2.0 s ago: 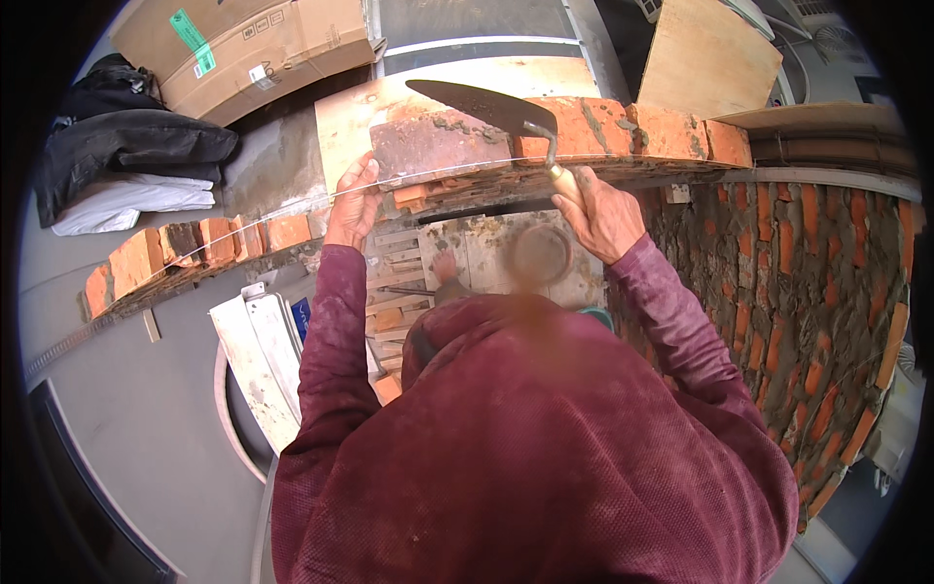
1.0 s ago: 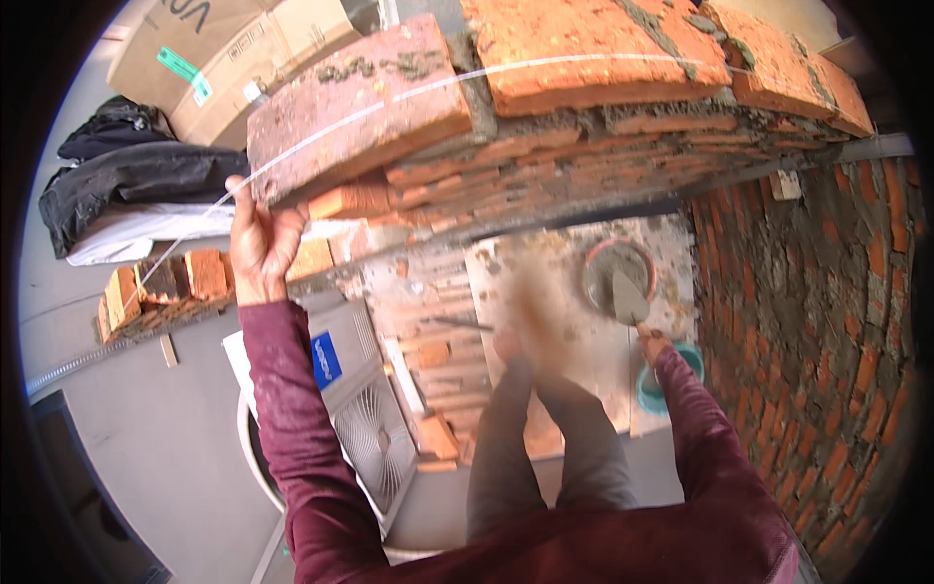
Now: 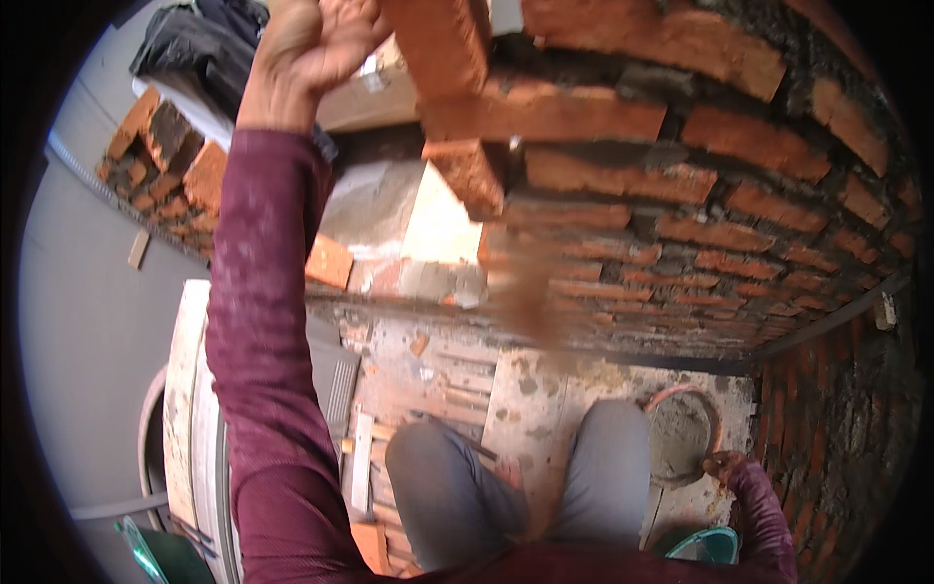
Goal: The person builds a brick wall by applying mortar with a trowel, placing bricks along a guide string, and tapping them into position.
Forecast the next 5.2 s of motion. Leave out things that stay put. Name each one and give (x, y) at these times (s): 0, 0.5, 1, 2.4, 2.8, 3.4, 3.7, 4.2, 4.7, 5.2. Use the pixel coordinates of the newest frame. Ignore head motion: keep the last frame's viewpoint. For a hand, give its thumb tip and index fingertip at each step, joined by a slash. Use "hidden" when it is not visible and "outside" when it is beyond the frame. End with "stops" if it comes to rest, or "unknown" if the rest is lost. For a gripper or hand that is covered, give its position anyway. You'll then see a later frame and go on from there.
small flat brick fragment: (419, 345) (419, 345) (419, 345) (409, 360) (423, 375) (315, 127) (364, 51) (378, 60) (364, 57) (374, 44)
right hand: (708, 461)/(712, 456) (549, 380)/(540, 358) unknown

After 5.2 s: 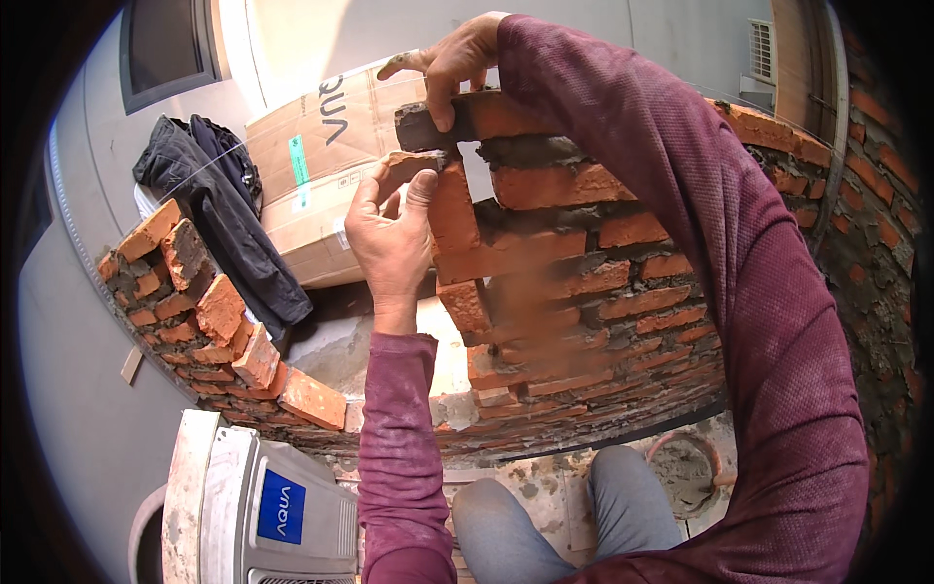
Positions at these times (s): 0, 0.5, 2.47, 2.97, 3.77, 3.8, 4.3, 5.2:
steel trowel with wooden handle: (715, 480) (715, 480) (793, 476) (835, 375) (822, 304) (821, 299) (726, 231) (516, 82)
dark purplish-red brick: (471, 118) (471, 117) (463, 245) (484, 271) stops
left hand: (427, 172)/(402, 157) (416, 154)/(381, 131) (362, 162)/(389, 181) (411, 173)/(417, 185) (418, 139)/(412, 191) (417, 139)/(411, 192) (420, 129)/(414, 191) (418, 141)/(411, 190)
right hand: (446, 127)/(385, 81) (439, 134)/(392, 92) (804, 483)/(806, 472) (895, 417)/(893, 412) (891, 268)/(882, 253) (885, 258)/(873, 241) (749, 204)/(721, 186) (577, 62)/(591, 75)

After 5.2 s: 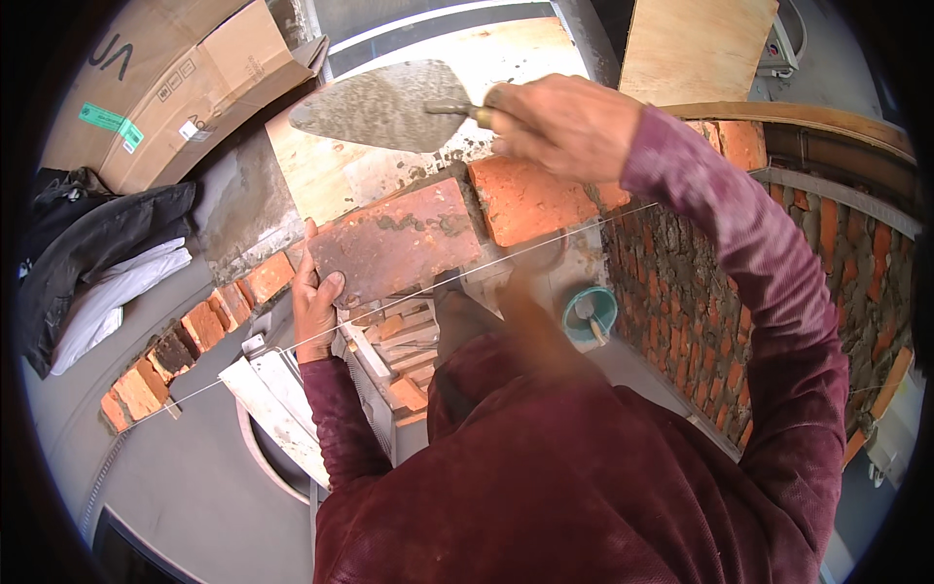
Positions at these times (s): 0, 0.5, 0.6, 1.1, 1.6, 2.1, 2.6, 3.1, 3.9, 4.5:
steel trowel with wooden handle: (406, 108) (413, 101) (449, 78) (466, 145) (568, 149) (452, 158) (651, 103) (565, 164) (599, 316) (540, 254)
left hand: (340, 270)/(317, 225) (342, 270)/(317, 224) (345, 272)/(318, 225) (363, 284)/(325, 235) (362, 281)/(322, 235) (363, 285)/(322, 236) (364, 288)/(320, 240) (354, 284)/(312, 237) (495, 389)/(468, 372) (479, 382)/(466, 358)
right hand: (504, 140)/(518, 128) (524, 103)/(512, 92) (563, 80)/(532, 68) (592, 146)/(544, 131) (638, 167)/(596, 133) (604, 160)/(537, 127) (710, 155)/(660, 104) (670, 248)/(644, 193) (615, 350)/(613, 341) (546, 270)/(546, 264)

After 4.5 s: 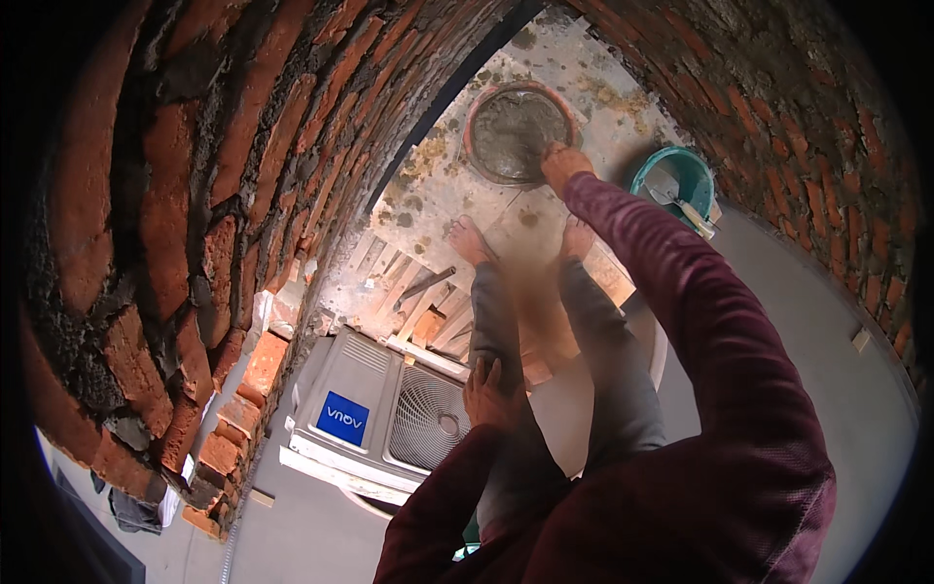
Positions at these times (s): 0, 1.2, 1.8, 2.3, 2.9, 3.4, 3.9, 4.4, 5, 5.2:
steel trowel with wooden handle: (537, 150) (537, 146) (736, 377) hidden (84, 500) hidden hidden hidden hidden (63, 433)
dark purplish-red brick: (115, 446) (115, 446) (115, 446) (106, 439) (110, 416) (116, 410) (113, 412) (112, 427) stops
left hand: (524, 390)/(495, 361) (527, 389)/(503, 361) (413, 565)/(380, 544) (137, 497)/(105, 464) (144, 473)/(135, 467) (156, 467)/(138, 460) (153, 467)/(141, 465) (137, 479)/(143, 477) stops
right hand: (560, 168)/(558, 158) (561, 188)/(558, 178) (846, 457)/(858, 425) unknown

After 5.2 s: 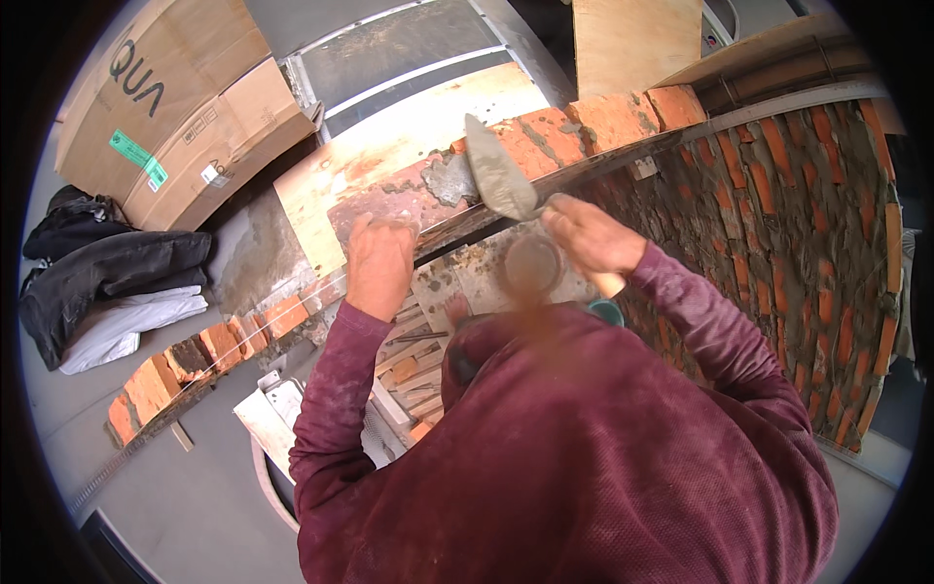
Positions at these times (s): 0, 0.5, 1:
left hand: (407, 237)/(405, 243) (413, 234)/(406, 243) (417, 255)/(418, 220)
right hand: (543, 217)/(552, 226) (547, 206)/(558, 192) (551, 206)/(563, 204)

